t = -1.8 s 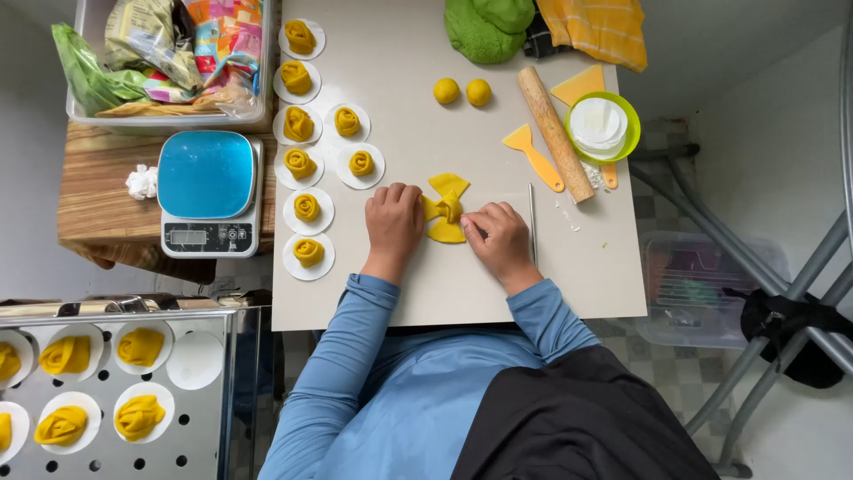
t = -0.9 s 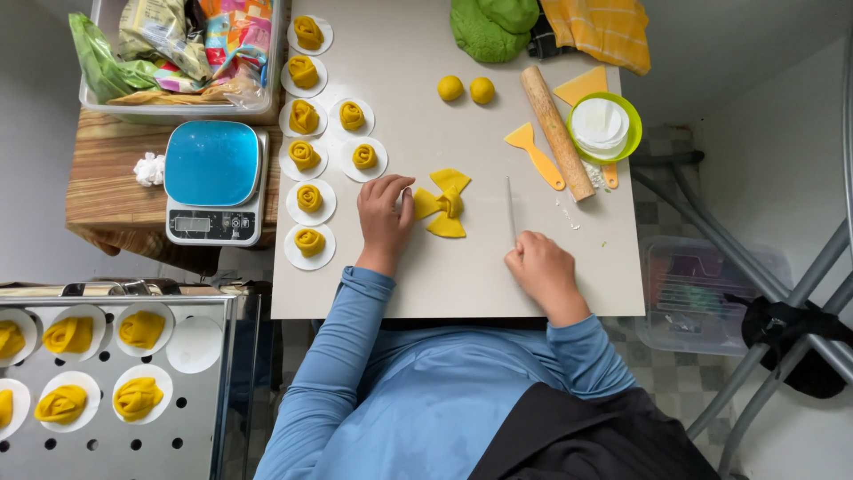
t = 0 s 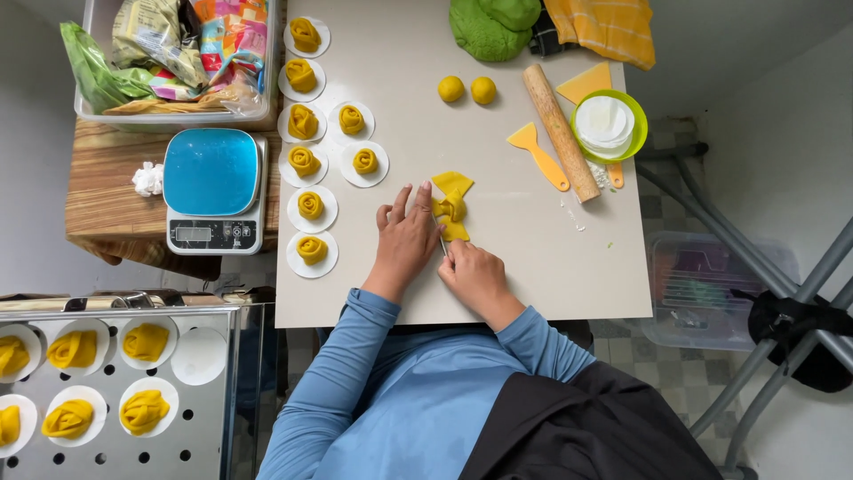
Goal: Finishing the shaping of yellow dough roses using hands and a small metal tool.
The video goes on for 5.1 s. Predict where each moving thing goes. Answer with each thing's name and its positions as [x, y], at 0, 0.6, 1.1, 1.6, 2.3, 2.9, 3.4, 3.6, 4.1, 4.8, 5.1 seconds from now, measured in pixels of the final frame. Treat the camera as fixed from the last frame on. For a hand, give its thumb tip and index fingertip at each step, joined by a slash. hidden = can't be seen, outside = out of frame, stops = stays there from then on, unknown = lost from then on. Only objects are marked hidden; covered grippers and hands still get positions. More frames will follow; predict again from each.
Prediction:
thin metal rod: [443, 243] [441, 239] [434, 241] [430, 240] [428, 242] [426, 242] [419, 241] [426, 236] [433, 236] stops
left hand: [441, 223]/[429, 183] [451, 223]/[435, 180] [439, 222]/[442, 193] [430, 223]/[431, 197] [432, 224]/[421, 198] [430, 223]/[422, 193] [415, 225]/[405, 198] [425, 226]/[413, 196] [443, 226]/[440, 195] [435, 217]/[442, 192] [433, 220]/[438, 192]
right hand: [448, 261]/[457, 264] [445, 259]/[455, 263] [438, 258]/[443, 263] [431, 257]/[440, 263] [429, 257]/[441, 266] [427, 260]/[440, 270] [419, 262]/[436, 269] [429, 256]/[441, 267] stops

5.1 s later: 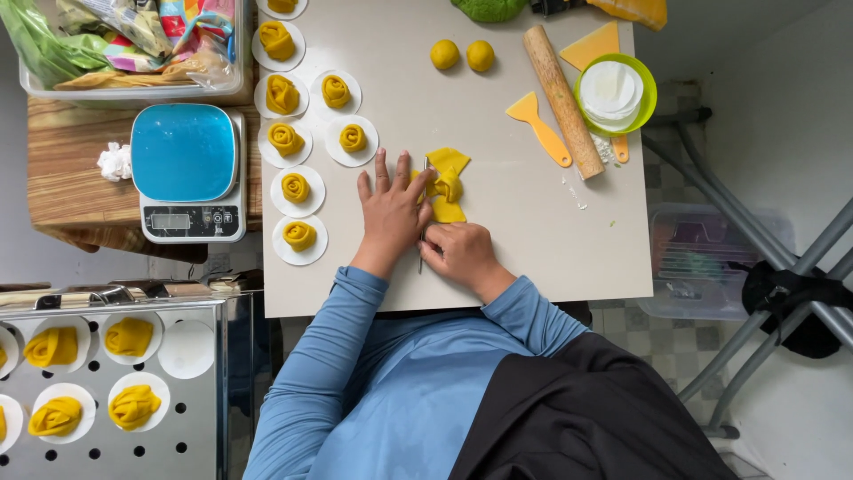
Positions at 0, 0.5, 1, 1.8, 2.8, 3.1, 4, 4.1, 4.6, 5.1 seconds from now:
thin metal rod: [424, 215] [421, 216] [419, 216] [418, 217] [414, 218] [422, 211] [412, 211] [412, 211] [404, 212] [382, 219]
left hand: [426, 202]/[431, 172] [422, 203]/[424, 173] [419, 206]/[421, 174] [416, 208]/[416, 176] [410, 209]/[401, 180] [429, 209]/[417, 172] [413, 206]/[414, 182] [412, 206]/[413, 183] [404, 208]/[403, 187] [392, 208]/[383, 183]

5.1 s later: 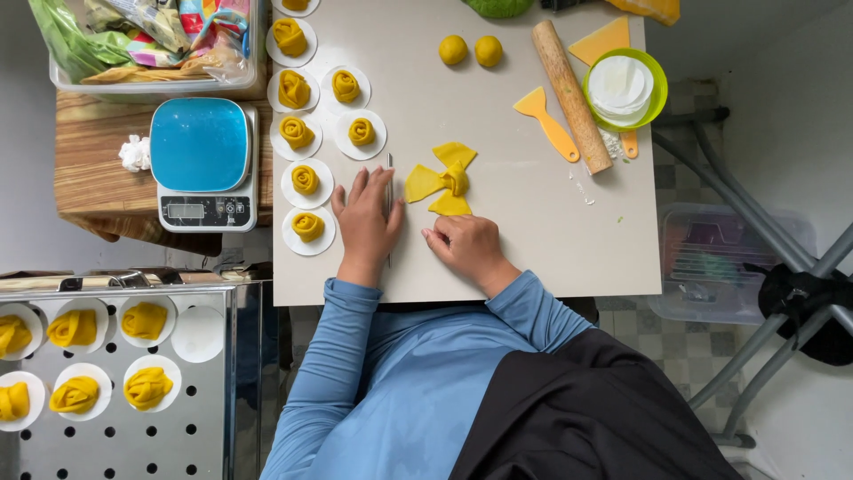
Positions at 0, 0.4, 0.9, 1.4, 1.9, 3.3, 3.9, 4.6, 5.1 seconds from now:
thin metal rod: [389, 209] [380, 216] [373, 216] [407, 206] [410, 211] [413, 207] [411, 205] stops
left hand: [399, 199]/[391, 174] [372, 215]/[370, 215] [380, 209]/[366, 213] [409, 204]/[398, 204] [415, 223]/[400, 223] [405, 232]/[395, 238] [405, 234]/[395, 241] stops
right hand: [428, 230]/[441, 241] [427, 229]/[440, 241] [429, 232]/[442, 245] [428, 233]/[441, 242] [422, 235]/[411, 202] [421, 230]/[419, 189] [406, 226]/[410, 186] [411, 226]/[414, 179] [401, 228]/[405, 175]

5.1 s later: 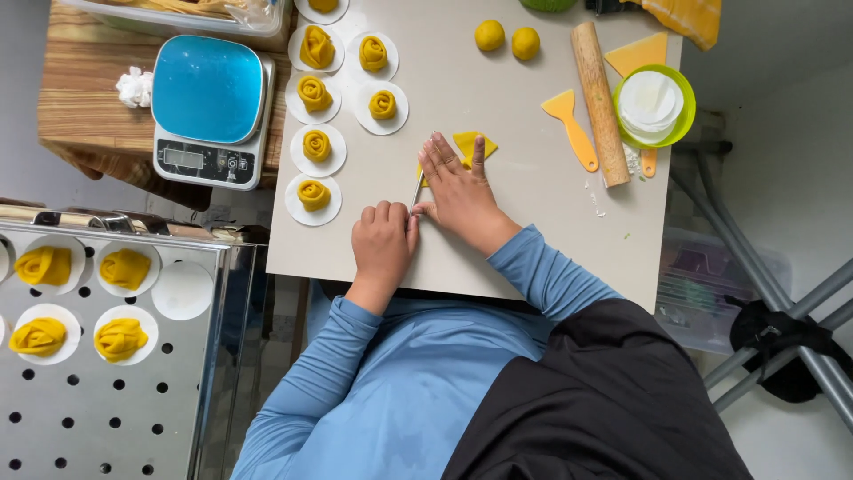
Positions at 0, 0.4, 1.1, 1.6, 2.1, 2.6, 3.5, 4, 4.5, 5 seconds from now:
left hand: [412, 220]/[402, 223] [401, 217]/[389, 224] [407, 217]/[396, 222] [399, 214]/[388, 217] [400, 214]/[393, 216] [405, 214]/[395, 213] [394, 213]/[387, 205] [391, 214]/[382, 204] [405, 211]/[395, 211] [404, 208]/[395, 208]
right hand: [411, 209]/[422, 155] [399, 201]/[413, 150] [418, 223]/[419, 176] [395, 211]/[396, 158] [418, 216]/[419, 167] [412, 225]/[420, 167] [386, 208]/[393, 143] [379, 209]/[381, 143] [423, 248]/[426, 183] [410, 228]/[419, 169]

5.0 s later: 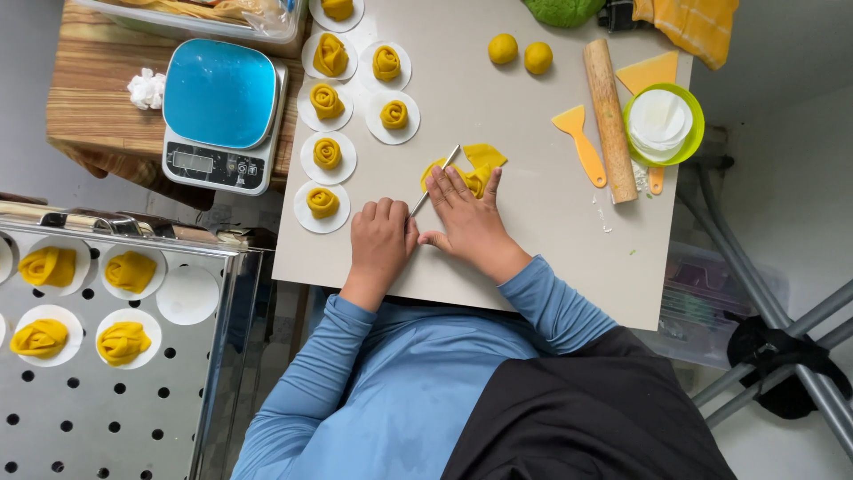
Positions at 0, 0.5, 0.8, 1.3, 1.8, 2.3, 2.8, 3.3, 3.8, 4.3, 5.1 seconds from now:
thin metal rod: [428, 192] [422, 192] [418, 191] [434, 198] [426, 190] [419, 184] [415, 182] [405, 183] [408, 170] [416, 178] [416, 178]
left hand: [412, 219]/[402, 219] [409, 219]/[395, 219] [403, 214]/[390, 217] [407, 212]/[397, 217] [405, 210]/[396, 214] [399, 210]/[393, 207] [393, 214]/[391, 203] [383, 214]/[392, 204] [403, 203]/[407, 184] [442, 174]/[439, 156] [437, 164]/[430, 165]
right hand: [416, 239]/[427, 180] [401, 227]/[414, 168] [396, 219]/[409, 163] [421, 245]/[432, 186] [415, 239]/[424, 179] [400, 222]/[411, 161] [385, 211]/[395, 151] [463, 159]/[470, 125] [535, 148]/[529, 138] stops

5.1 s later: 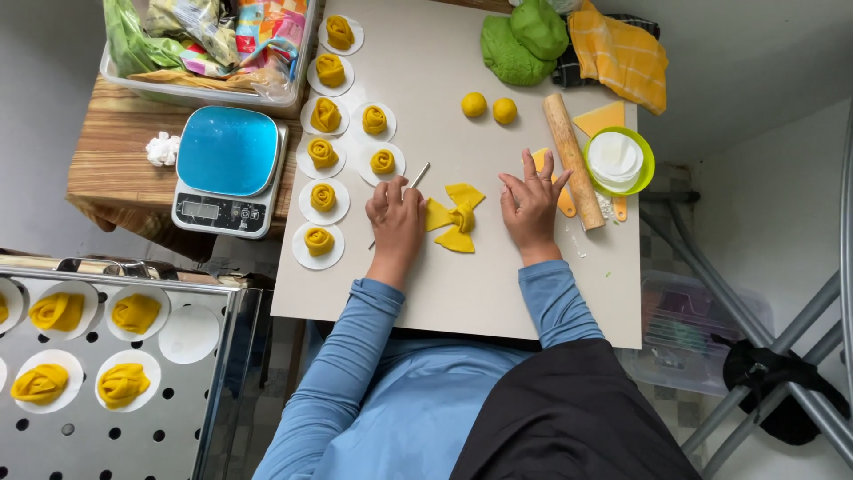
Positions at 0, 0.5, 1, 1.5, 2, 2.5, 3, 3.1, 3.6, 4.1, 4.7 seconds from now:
left hand: [422, 204]/[416, 205] [436, 205]/[426, 199] [437, 213]/[430, 212] [446, 210]/[445, 215] [437, 211]/[439, 209] [434, 223]/[441, 199] [442, 217]/[449, 208] stops
right hand: [507, 186]/[501, 181] [499, 190]/[492, 183] [503, 191]/[497, 183] [451, 246]/[458, 234] [446, 242]/[459, 232] [459, 239]/[464, 236] [457, 240]/[465, 238] [457, 239]/[465, 238] [461, 238]/[468, 238] stops

